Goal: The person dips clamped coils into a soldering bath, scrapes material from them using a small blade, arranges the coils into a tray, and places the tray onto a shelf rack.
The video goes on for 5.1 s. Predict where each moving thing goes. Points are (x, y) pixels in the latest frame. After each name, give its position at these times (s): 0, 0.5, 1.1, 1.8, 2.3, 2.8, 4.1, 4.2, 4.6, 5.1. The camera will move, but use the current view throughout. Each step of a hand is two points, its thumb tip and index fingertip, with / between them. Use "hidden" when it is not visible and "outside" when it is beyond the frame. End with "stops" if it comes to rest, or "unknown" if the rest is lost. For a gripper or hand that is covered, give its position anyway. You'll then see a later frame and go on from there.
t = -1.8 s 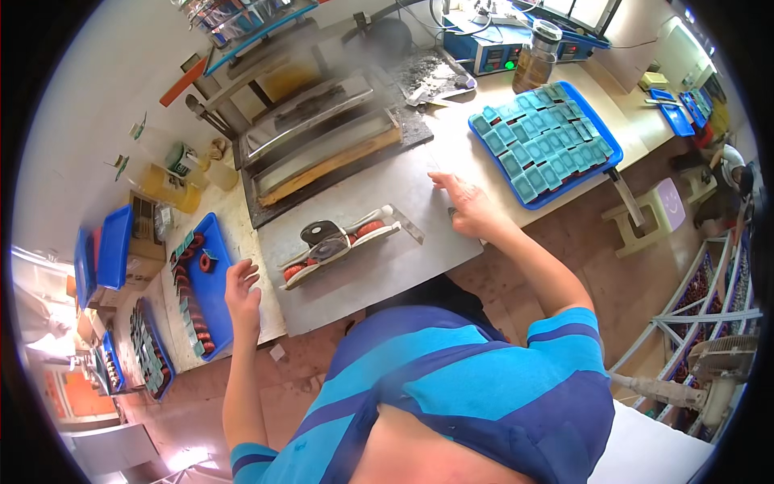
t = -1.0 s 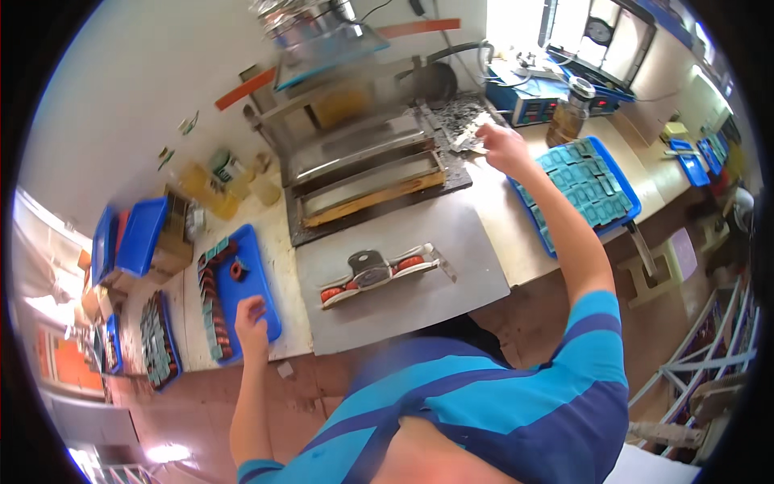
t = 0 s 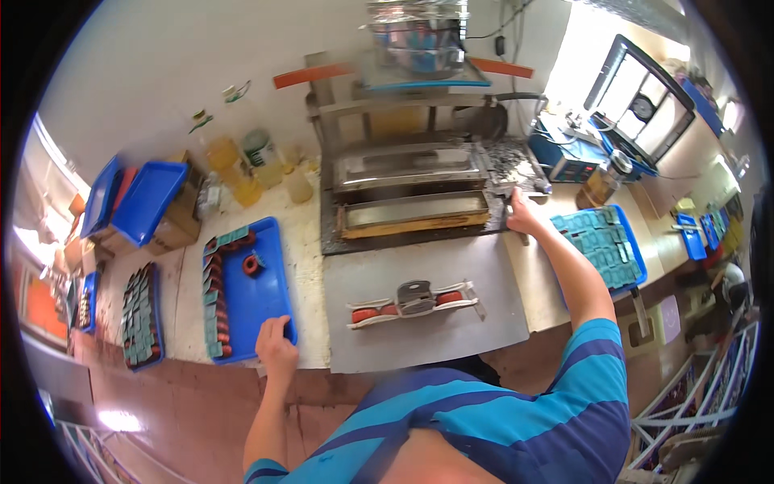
long metal bulldog clamp: (415, 301) (415, 301) (415, 301) (415, 301) (415, 301) (415, 301) (415, 301) (415, 301) (417, 297) (428, 211)
row of copper coils with green bases: (409, 309) (409, 309) (409, 309) (409, 309) (409, 309) (409, 309) (409, 309) (409, 309) (395, 307) (406, 223)
flat metal skimming scraper: (513, 196) (522, 165) (370, 161) (387, 162) (430, 159) (469, 155) (511, 193) (526, 202) stops
right hand: (514, 214)/(517, 190) (532, 163)/(527, 155) (386, 156)/(378, 151) (407, 159)/(401, 154) (450, 154)/(443, 152) (483, 153)/(477, 151) (522, 204)/(512, 184) (493, 251)/(468, 223) (432, 297)/(417, 278) (442, 207)/(432, 188)

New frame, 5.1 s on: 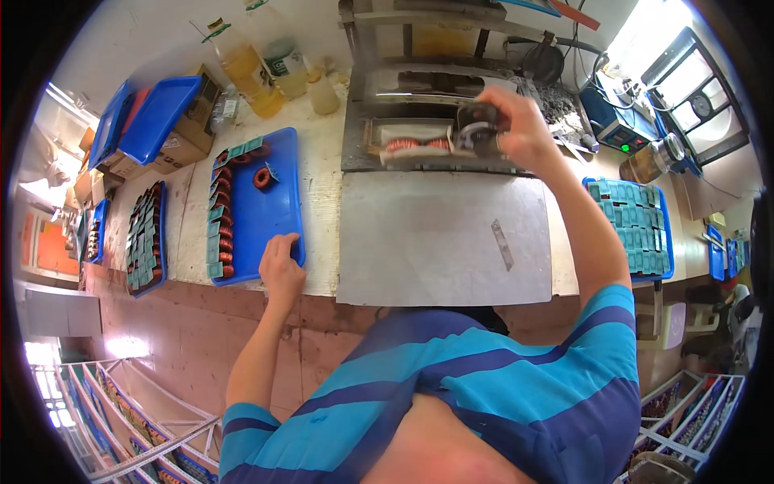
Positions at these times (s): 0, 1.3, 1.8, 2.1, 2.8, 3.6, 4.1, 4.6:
long metal bulldog clamp: (469, 136) (465, 84) (466, 63) (464, 66) (464, 108) (467, 78) (470, 65) (462, 62)
row of copper coils with green bases: (441, 145) (450, 110) (456, 94) (455, 95) (452, 135) (455, 105) (457, 95) (452, 92)
right hand: (484, 134)/(476, 112) (488, 74)/(468, 55) (482, 49)/(465, 33) (485, 55)/(467, 41) (490, 98)/(472, 81) (494, 70)/(472, 53) (493, 56)/(473, 42) (487, 51)/(468, 37)

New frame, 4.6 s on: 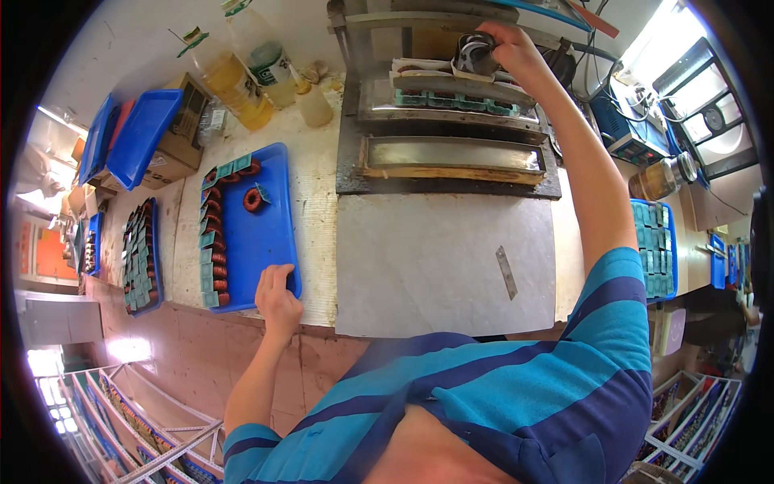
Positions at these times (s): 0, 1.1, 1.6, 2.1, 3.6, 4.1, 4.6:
long metal bulldog clamp: (469, 69) (500, 106) (486, 216) (450, 206) (474, 203) (476, 217) (474, 219)
row of copper coils with green bases: (457, 103) (479, 133) (466, 243) (444, 254) (445, 221) (455, 243) (452, 244)
left hand: (283, 289)/(289, 267) (275, 283)/(280, 267) (279, 278)/(292, 255) (564, 271)/(601, 271) (559, 289)/(583, 299) (367, 299)/(388, 289) (368, 289)/(388, 262)
right hand: (497, 56)/(476, 40) (530, 90)/(515, 63) (516, 196)/(502, 172) (481, 195)/(478, 175) (508, 201)/(503, 175) (507, 207)/(497, 185) (503, 209)/(493, 186)

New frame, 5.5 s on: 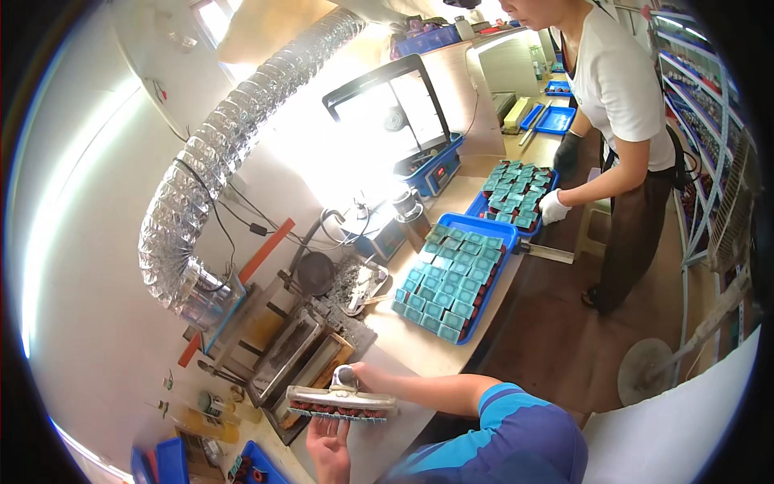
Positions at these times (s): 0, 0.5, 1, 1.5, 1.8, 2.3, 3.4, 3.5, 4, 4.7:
long metal bulldog clamp: (342, 392) (336, 412) (354, 378) (488, 244) (487, 207) (476, 212) (476, 208) (476, 208) (469, 198) (440, 283)
row of copper coils with green bases: (339, 413) (329, 432) (345, 401) (476, 258) (481, 222) stops
left hand: (333, 437)/(319, 407) (323, 452)/(308, 426) (341, 424)/(324, 390) (444, 386)/(459, 369) (460, 388)/(465, 380) (453, 389)/(464, 380) (451, 388)/(465, 378) (450, 388)/(465, 377) (435, 401)/(452, 388) (360, 453)/(364, 435)
right hand: (341, 375)/(334, 378) (337, 393)/(332, 400) (355, 350)/(349, 354) (504, 215)/(486, 220) (500, 178)/(488, 185) (489, 182)/(477, 192) (479, 177)/(479, 181) (478, 178)/(478, 180) (473, 177)/(472, 162) (493, 215)/(482, 206)

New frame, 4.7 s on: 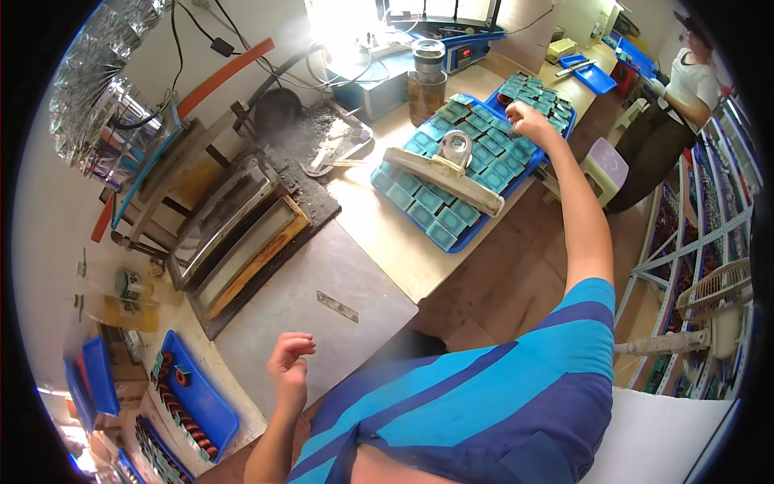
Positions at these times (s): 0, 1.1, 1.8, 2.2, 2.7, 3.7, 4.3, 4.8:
small flat steel blade: (337, 306) (340, 311) (346, 294) (345, 297) (350, 308) (335, 329) (324, 356) (321, 358)
copper coil with green base: hidden (319, 350) (304, 365) (297, 369) (297, 374) (303, 388) stops
left hand: (303, 367)/(310, 346) (319, 373)/(309, 318) (323, 380)/(284, 340) (317, 377)/(276, 350) (293, 387)/(285, 350) (310, 404)/(292, 365) (314, 400)/(300, 361) (313, 403)/(299, 367)
right hand: (514, 125)/(504, 109) (347, 322)/(308, 304) (360, 305)/(330, 294) (362, 295)/(335, 285) (361, 305)/(345, 305) (345, 336)/(328, 337) (340, 354)/(301, 370) (331, 359)/(302, 369)

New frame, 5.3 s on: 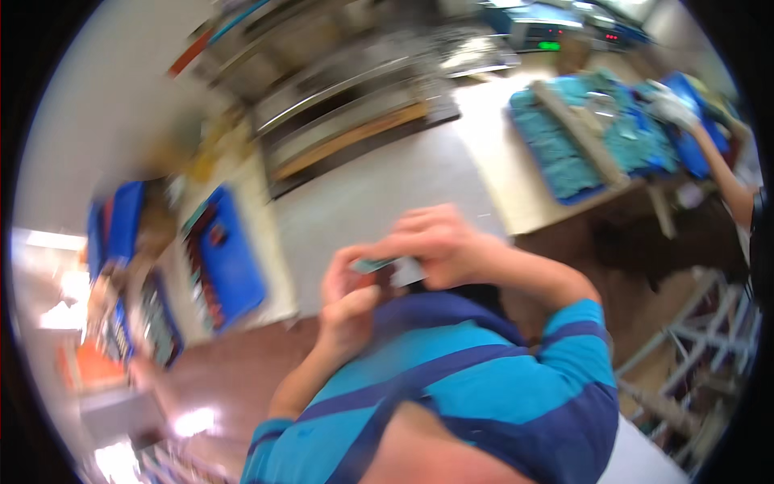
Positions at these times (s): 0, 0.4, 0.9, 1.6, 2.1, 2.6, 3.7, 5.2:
small flat steel blade: hidden hidden hidden hidden hidden hidden (374, 243) (389, 231)
copper coil with green base: (375, 273) (373, 273) (375, 271) (374, 266) (369, 259) (365, 258) (363, 260) (357, 259)
left hand: (371, 294)/(371, 250) (378, 288)/(369, 241) (393, 288)/(374, 240) (393, 282)/(370, 236) (393, 273)/(369, 234) (392, 267)/(365, 234) (366, 279)/(359, 230) (373, 279)/(355, 227)
right hand: (415, 256)/(374, 257) (403, 250)/(376, 248) (427, 251)/(378, 250) (421, 245)/(376, 243) (416, 247)/(374, 237) (414, 250)/(372, 241) (411, 245)/(368, 241) (414, 241)/(382, 222)

